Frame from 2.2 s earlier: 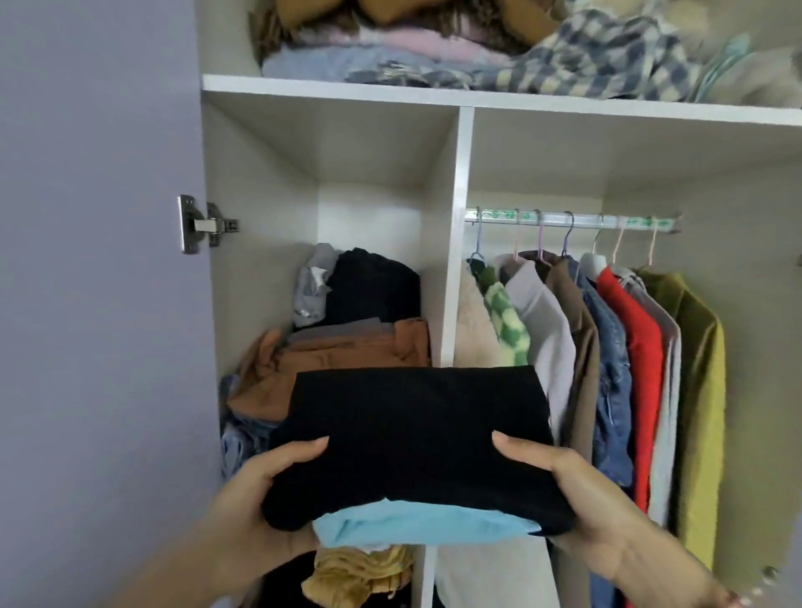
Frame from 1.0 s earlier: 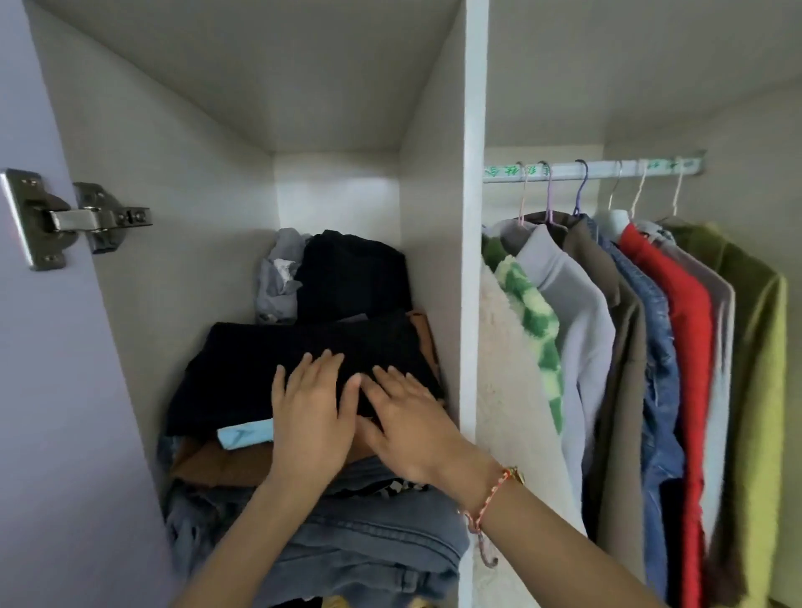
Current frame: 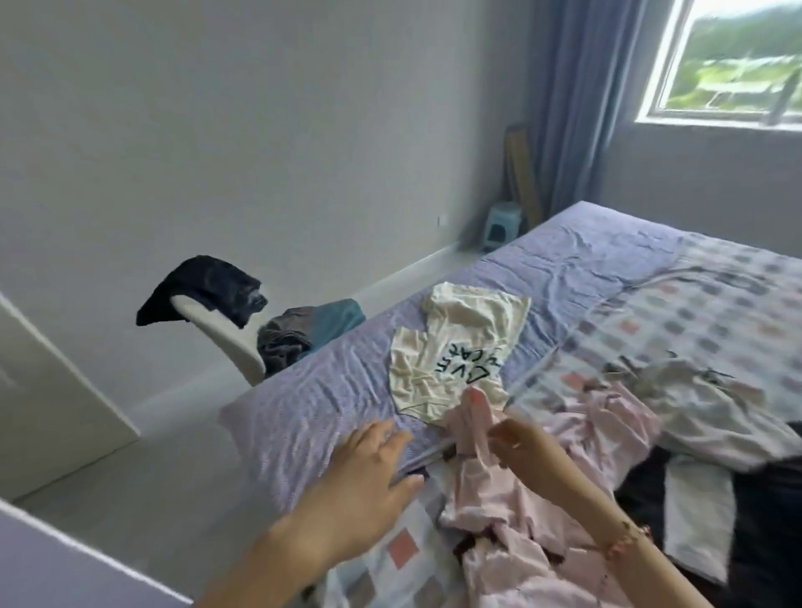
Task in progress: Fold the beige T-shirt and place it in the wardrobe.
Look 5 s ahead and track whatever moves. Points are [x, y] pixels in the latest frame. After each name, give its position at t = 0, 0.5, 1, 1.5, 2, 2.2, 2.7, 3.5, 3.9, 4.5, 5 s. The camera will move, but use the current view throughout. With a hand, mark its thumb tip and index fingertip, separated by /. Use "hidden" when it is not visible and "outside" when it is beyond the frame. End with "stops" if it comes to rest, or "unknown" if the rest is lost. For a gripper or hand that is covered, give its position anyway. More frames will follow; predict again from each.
beige T-shirt with black lettering: hidden hidden [464, 356] [432, 322] [362, 317] [352, 311] [385, 324] [435, 323] [393, 284] [388, 261] [397, 360]
left hand: [415, 463]/[410, 412] [424, 411]/[427, 402] [403, 421]/[415, 399] [412, 313]/[413, 313] [385, 236]/[379, 244] [350, 187]/[342, 201] [286, 187]/[292, 207] [338, 160]/[333, 193] [299, 121]/[304, 129] [360, 133]/[371, 155] [367, 396]/[360, 406]
right hand: [480, 442]/[476, 446] [494, 440]/[486, 440] [445, 425]/[439, 416] [431, 369]/[438, 367] [382, 332]/[403, 322] [412, 324]/[417, 327] [532, 204]/[529, 206] [581, 199]/[578, 231] [509, 140]/[501, 149] [447, 135]/[436, 167] [417, 378]/[424, 385]

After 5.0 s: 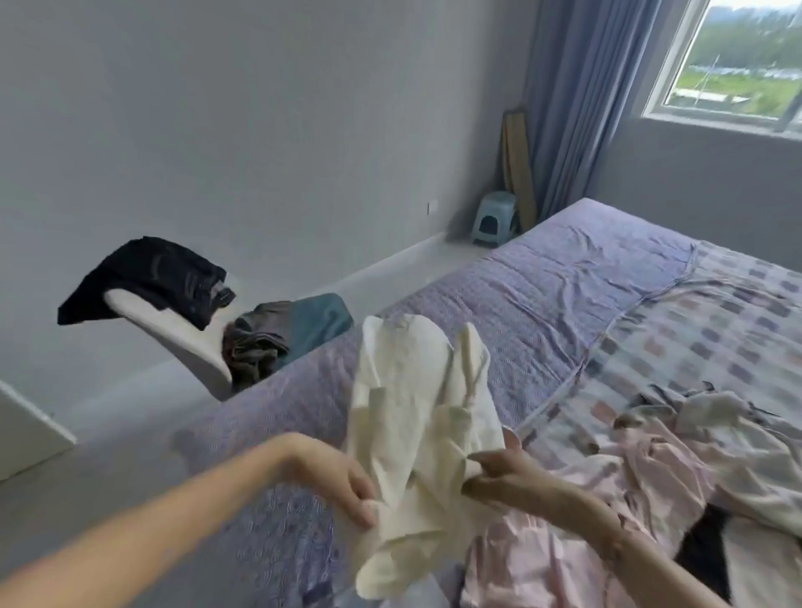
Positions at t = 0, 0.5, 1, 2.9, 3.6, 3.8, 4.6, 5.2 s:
beige T-shirt with black lettering: [420, 445] [419, 543] [422, 495] [422, 503] [431, 544] [431, 548] [427, 563] [421, 572]
left hand: [375, 502]/[364, 517] [354, 580]/[351, 598] [368, 412]/[366, 410] [414, 371]/[416, 367] outside outside outside/[440, 595] [341, 589]/[355, 582]
right hand: [460, 489]/[463, 487] outside [371, 545]/[392, 527] [440, 605]/[440, 587] [476, 586]/outside [478, 594]/outside outside outside/[430, 598]

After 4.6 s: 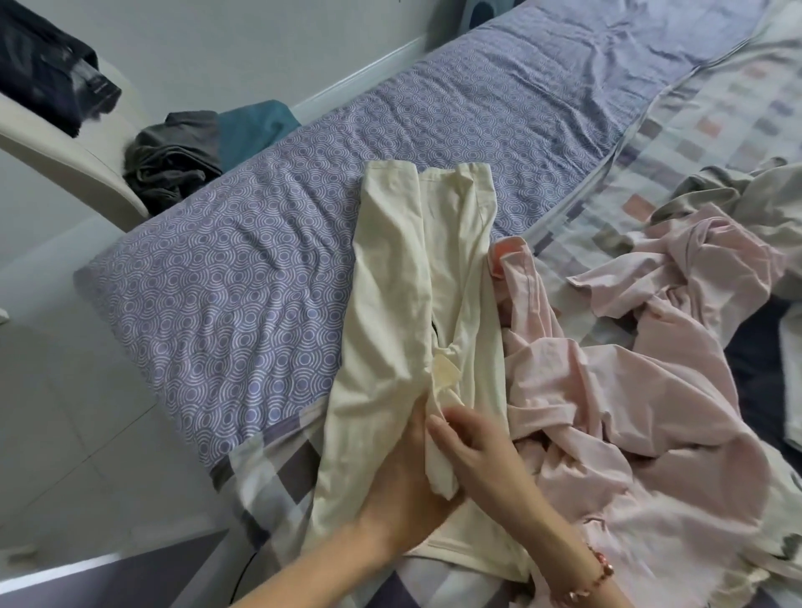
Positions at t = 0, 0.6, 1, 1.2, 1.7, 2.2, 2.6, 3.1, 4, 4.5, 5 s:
beige T-shirt with black lettering: [420, 364] [412, 378] [431, 379] [424, 366] [416, 368] [413, 369] [421, 347] [415, 267] [408, 244] [420, 246] [419, 250]
left hand: [471, 476]/[439, 398] [298, 400]/[316, 390] [494, 485]/[499, 445] [372, 396]/[406, 408] [374, 413]/[363, 407] [280, 499]/[306, 512] [410, 281]/[412, 282] [381, 175]/[361, 169] [372, 179]/[369, 173] [374, 148]/[366, 138] [429, 161]/[430, 160]
right hand: [435, 415]/[440, 446] [419, 416]/[424, 404] [586, 384]/[578, 405] [425, 472]/[422, 472] [465, 498]/[482, 464] [477, 605]/[478, 555] [469, 318]/[465, 319] [459, 192]/[468, 193] [441, 167]/[446, 171] [474, 162]/[480, 157] [447, 166]/[452, 163]

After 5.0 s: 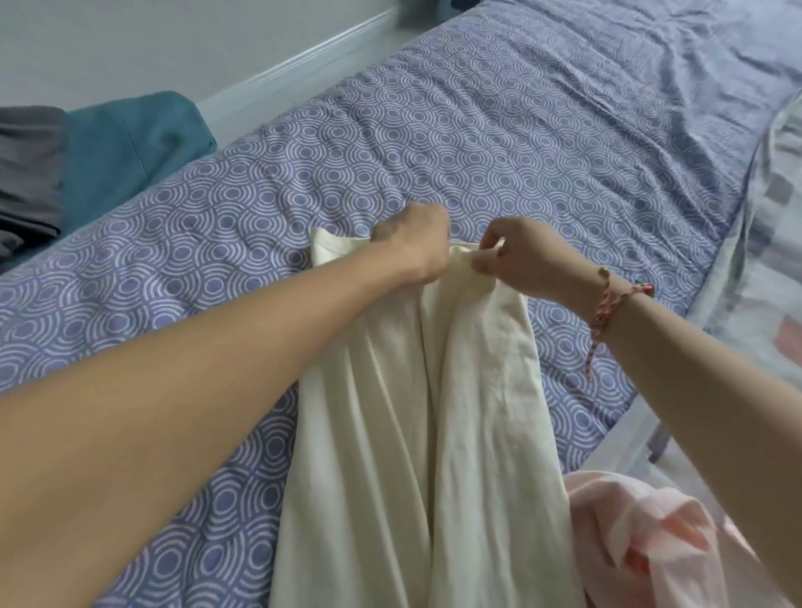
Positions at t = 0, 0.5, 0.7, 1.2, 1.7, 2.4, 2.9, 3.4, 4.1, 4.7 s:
beige T-shirt with black lettering: [426, 439] [437, 434] [429, 434] [417, 438] [434, 565] outside outside outside outside outside
left hand: [439, 245]/[440, 239] [514, 219]/[504, 232] [498, 216]/[500, 218] [388, 265]/[359, 249] [366, 356]/[372, 340] [323, 461]/[301, 495] [299, 428]/[299, 432] outside outside outside
right hand: [474, 258]/[479, 247] [522, 210]/[530, 211] [500, 244]/[527, 246] [457, 264]/[475, 277] [521, 352]/[511, 290] [513, 471]/[560, 506] [525, 456]/[543, 437] outside outside outside

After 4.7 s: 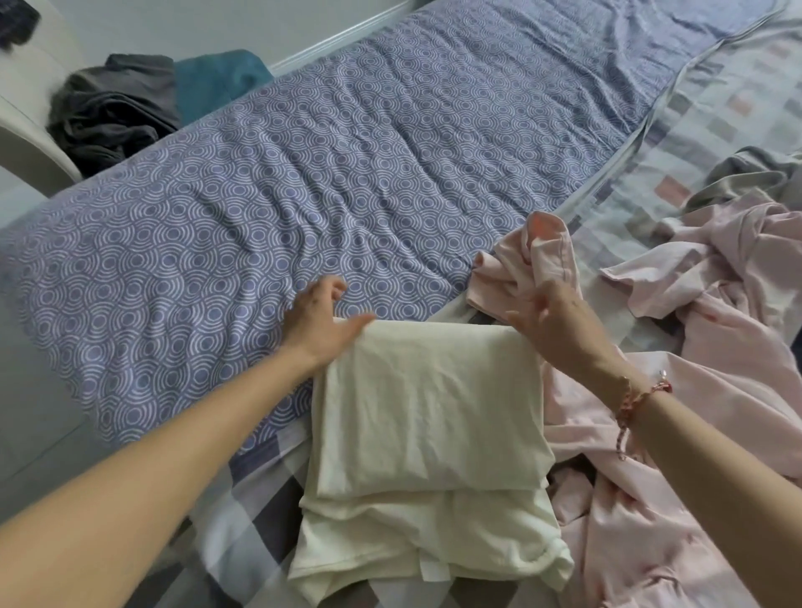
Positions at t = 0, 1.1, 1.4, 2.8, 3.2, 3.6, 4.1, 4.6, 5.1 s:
beige T-shirt with black lettering: [430, 445] [415, 546] [417, 562] hidden hidden hidden hidden hidden hidden
left hand: [371, 311]/[343, 291] [363, 475]/[348, 458] [379, 504]/[340, 484] unknown
right hand: [504, 311]/[525, 316] [475, 466]/[475, 451] [451, 529]/[461, 465] unknown

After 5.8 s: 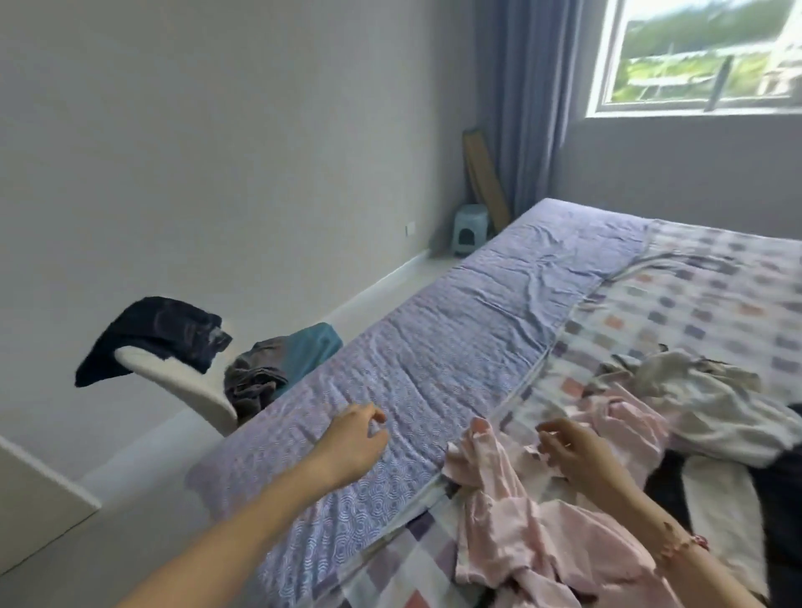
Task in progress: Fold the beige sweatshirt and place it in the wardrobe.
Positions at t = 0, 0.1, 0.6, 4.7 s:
beige sweatshirt: [708, 407] [708, 407] [708, 407] outside
left hand: [388, 417]/[388, 406] [435, 423]/[435, 414] [587, 483]/[586, 485] [675, 339]/[669, 327]
right hand: [544, 441]/[538, 441] [598, 466]/[590, 467] outside outside

